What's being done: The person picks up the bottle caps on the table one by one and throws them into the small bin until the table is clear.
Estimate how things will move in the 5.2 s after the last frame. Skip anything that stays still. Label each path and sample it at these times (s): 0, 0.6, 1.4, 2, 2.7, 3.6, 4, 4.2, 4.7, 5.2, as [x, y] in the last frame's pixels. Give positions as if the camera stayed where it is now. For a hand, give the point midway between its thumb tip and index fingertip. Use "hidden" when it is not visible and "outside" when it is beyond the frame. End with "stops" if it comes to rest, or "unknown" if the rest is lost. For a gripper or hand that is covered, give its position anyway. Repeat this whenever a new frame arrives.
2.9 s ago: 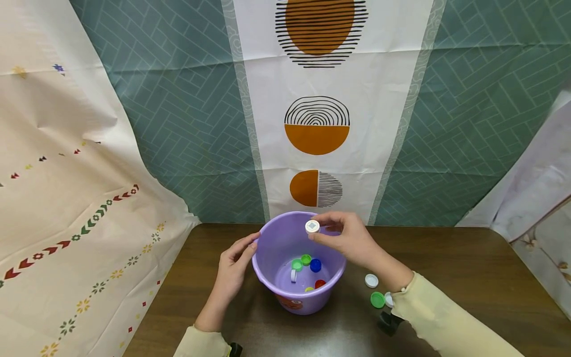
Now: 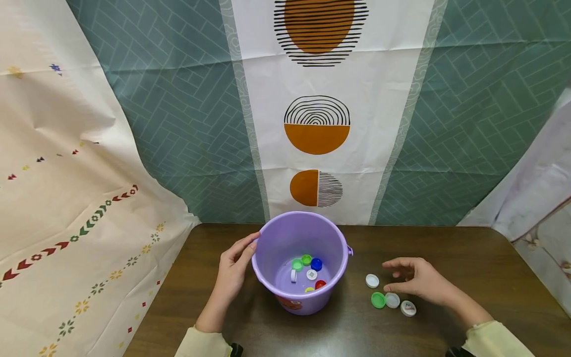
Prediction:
plain white bottle cap: [393, 299] [393, 299] [388, 291] [385, 280] [388, 262] [374, 229] [367, 220] [365, 216] [352, 209] [331, 210]
right hand: [384, 276] [387, 298] [386, 295] [384, 285] [387, 267] [373, 235] [367, 225] [364, 221] [351, 214] [331, 214]

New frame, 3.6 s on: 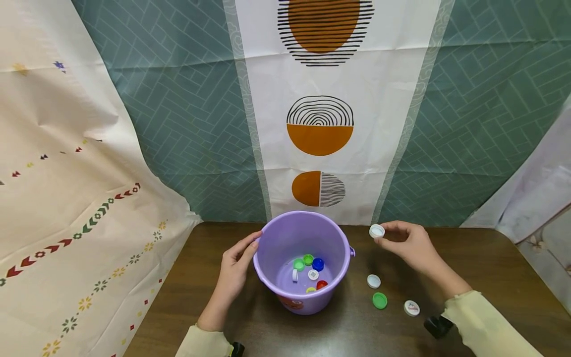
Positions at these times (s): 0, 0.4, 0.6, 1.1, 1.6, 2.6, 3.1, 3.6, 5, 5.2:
plain white bottle cap: [377, 231] [370, 222] [368, 218] [355, 211] [334, 211] [310, 224] [305, 230] [293, 291] stops
right hand: [375, 236] [369, 226] [367, 222] [353, 215] [333, 215] [309, 229] [305, 231] [311, 227] [391, 245] [400, 261]

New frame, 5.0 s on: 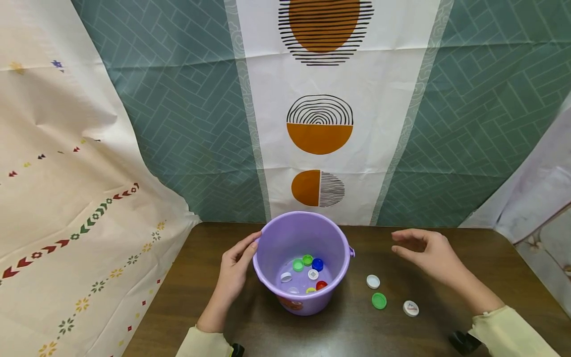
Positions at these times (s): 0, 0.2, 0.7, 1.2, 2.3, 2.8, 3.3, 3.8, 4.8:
white bottle cap with red lettering: [410, 308] [410, 308] [410, 308] [410, 308] [400, 287] [399, 272] [394, 254] [384, 239] [366, 225]
right hand: [391, 244] [400, 260] [416, 302] [409, 309] [398, 292] [397, 277] [391, 258] [382, 244] [363, 230]

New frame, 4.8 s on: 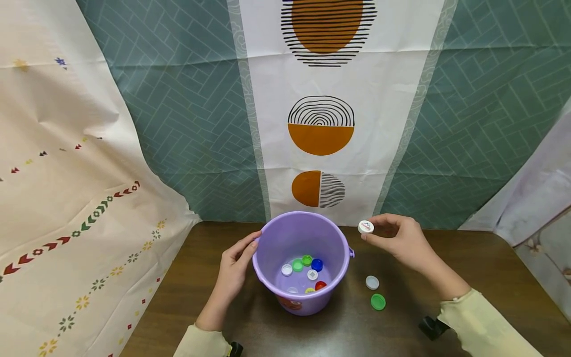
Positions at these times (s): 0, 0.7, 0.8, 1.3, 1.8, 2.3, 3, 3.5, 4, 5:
white bottle cap with red lettering: [366, 227] [346, 219] [341, 220] [318, 225] [310, 228] [302, 272] stops
right hand: [363, 232] [342, 225] [338, 225] [315, 230] [306, 234] [306, 233] [328, 226] [362, 238] [379, 269] [377, 299]

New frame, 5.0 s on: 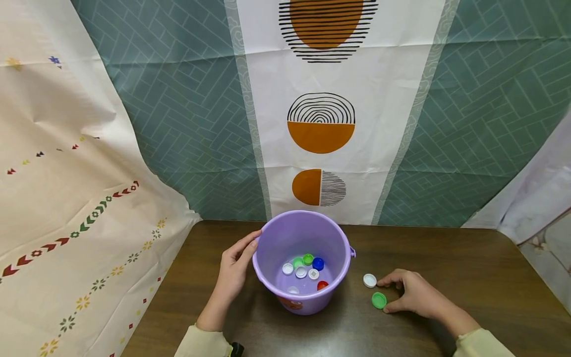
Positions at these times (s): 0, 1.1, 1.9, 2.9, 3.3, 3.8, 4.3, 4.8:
green bottle cap: [379, 299] [382, 295] [389, 252] [374, 231] [366, 225] [351, 220] [327, 223] [314, 226]
right hand: [379, 299] [382, 300] [387, 257] [373, 235] [365, 229] [349, 224] [325, 227] [310, 230]

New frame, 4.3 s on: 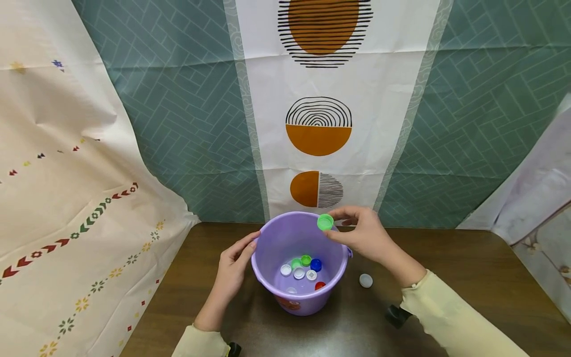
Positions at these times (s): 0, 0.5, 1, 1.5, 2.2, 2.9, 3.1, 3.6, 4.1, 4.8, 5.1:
green bottle cap: [325, 222] [311, 226] [305, 229] [302, 233] hidden hidden hidden hidden hidden hidden hidden
right hand: [323, 227] [308, 231] [302, 235] [300, 237] [308, 231] [356, 228] [367, 233] [376, 251] [370, 269] [367, 283] [365, 284]

